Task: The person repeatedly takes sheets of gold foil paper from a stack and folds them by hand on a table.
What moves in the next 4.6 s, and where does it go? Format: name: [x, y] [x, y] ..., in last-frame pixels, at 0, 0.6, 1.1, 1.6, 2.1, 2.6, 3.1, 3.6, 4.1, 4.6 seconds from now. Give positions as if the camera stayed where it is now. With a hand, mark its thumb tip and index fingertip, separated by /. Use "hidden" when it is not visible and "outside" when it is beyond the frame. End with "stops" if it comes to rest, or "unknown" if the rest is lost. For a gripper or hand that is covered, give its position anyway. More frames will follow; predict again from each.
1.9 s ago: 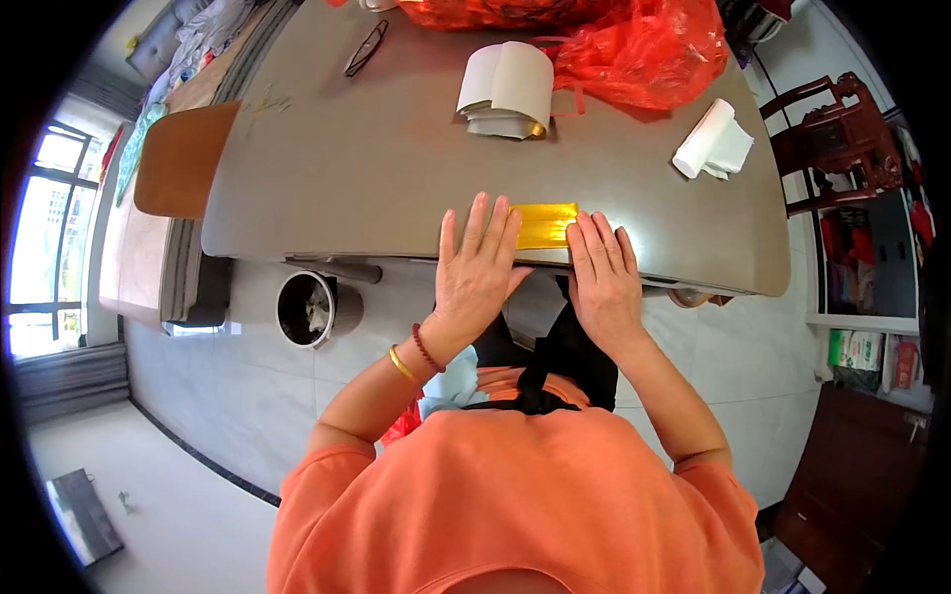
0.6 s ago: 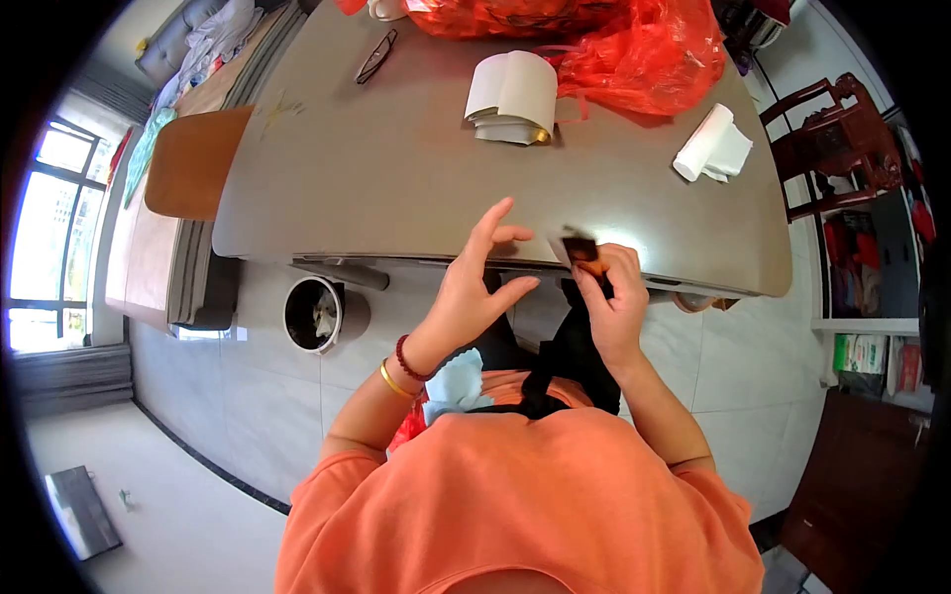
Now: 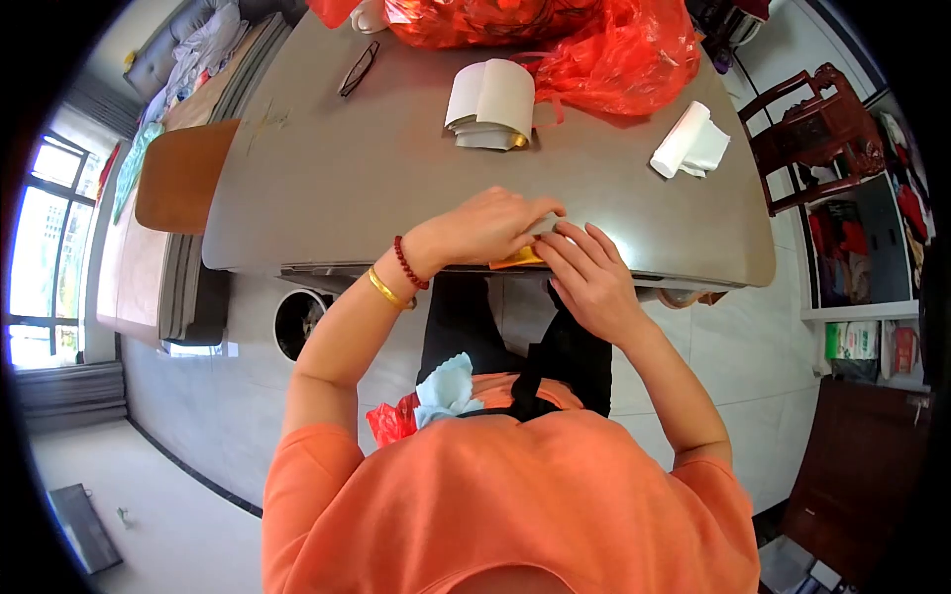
gold foil paper sheet: [528, 247] [517, 234] [512, 233] [519, 234] [526, 235] stops
left hand: [535, 236]/[556, 212] [503, 280]/[525, 250] [499, 280]/[533, 253] [505, 281]/[534, 252] [507, 282]/[538, 250] [507, 278]/[533, 251] [479, 277]/[496, 252] [501, 249]/[500, 239] [509, 243]/[499, 231] [507, 233]/[502, 217]
right hand: [560, 273]/[548, 247] [554, 253]/[553, 245] [544, 241]/[553, 239] [558, 239]/[556, 229] [574, 259]/[564, 241] [583, 255]/[571, 234] [554, 274]/[534, 247] [552, 275]/[535, 250] [549, 280]/[528, 252] [538, 274]/[528, 253]

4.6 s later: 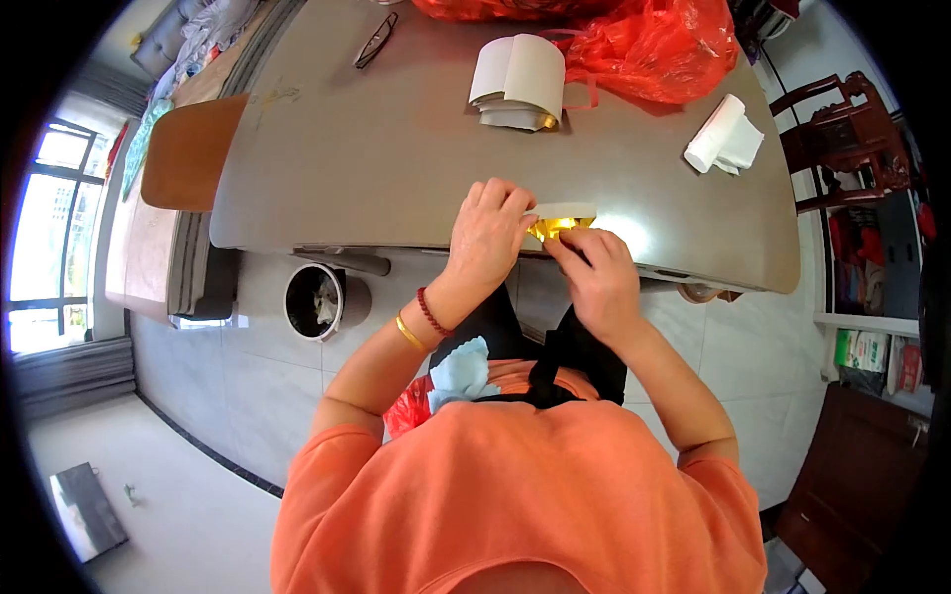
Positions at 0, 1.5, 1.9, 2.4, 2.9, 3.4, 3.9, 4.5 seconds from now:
gold foil paper sheet: [557, 224] [559, 237] [576, 244] [574, 247] [566, 234] [563, 243] [563, 256] [540, 222]
left hand: [532, 219]/[528, 202] [540, 258]/[545, 225] [553, 249]/[550, 254] [554, 247]/[557, 267] [556, 251]/[539, 217] [530, 241]/[534, 223] [533, 262]/[554, 240] [497, 208]/[500, 176]
right hand: [565, 265]/[555, 243] [582, 257]/[583, 222] [590, 255]/[590, 238] [592, 255]/[581, 241] [587, 249]/[601, 257] [589, 252]/[602, 265] [580, 248]/[594, 263] [571, 210]/[596, 230]

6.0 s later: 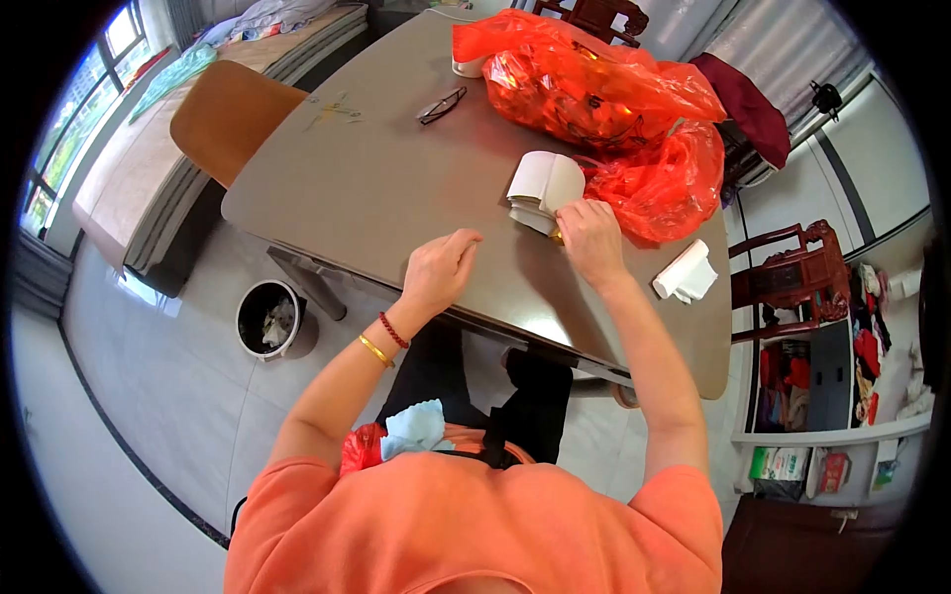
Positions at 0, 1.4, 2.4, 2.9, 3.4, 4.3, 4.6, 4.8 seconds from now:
gold foil paper sheet: [547, 183] [546, 304] [541, 305] [538, 300] stops
left hand: [471, 246]/[475, 240] [518, 320]/[517, 312] [523, 292]/[526, 281] [527, 352]/[551, 318] [524, 349]/[550, 317] [490, 327]/[510, 298] [496, 330]/[515, 299] [532, 353]/[552, 322]
right hand: [564, 217]/[562, 217] [565, 337]/[570, 331] [561, 302]/[570, 296] [571, 301]/[570, 292] [575, 301]/[570, 293] [516, 348]/[522, 309] [557, 355]/[559, 328] [556, 354]/[559, 327]

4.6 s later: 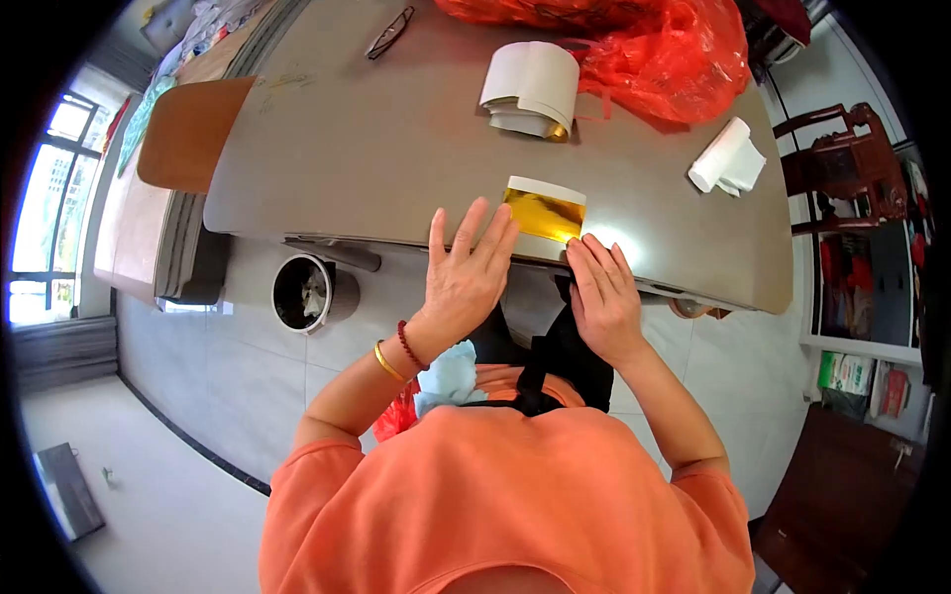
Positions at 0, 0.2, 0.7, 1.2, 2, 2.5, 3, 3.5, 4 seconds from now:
gold foil paper sheet: [542, 217] [547, 213] [551, 230] [575, 227] [561, 236] [564, 231] stops
left hand: [501, 262]/[513, 223] [551, 281]/[566, 241] [490, 260]/[492, 221] [560, 269]/[565, 248] [540, 262]/[544, 240] [542, 246]/[548, 213] [545, 227]/[541, 212] [549, 225]/[547, 206] [557, 280]/[571, 226]
right hand: [580, 281]/[573, 248] [579, 279]/[573, 247] [577, 270]/[570, 252] [576, 273]/[569, 265] [581, 270]/[585, 240] [583, 257]/[588, 237] [582, 244]/[588, 232] [587, 229]/[595, 224] [578, 275]/[587, 232]

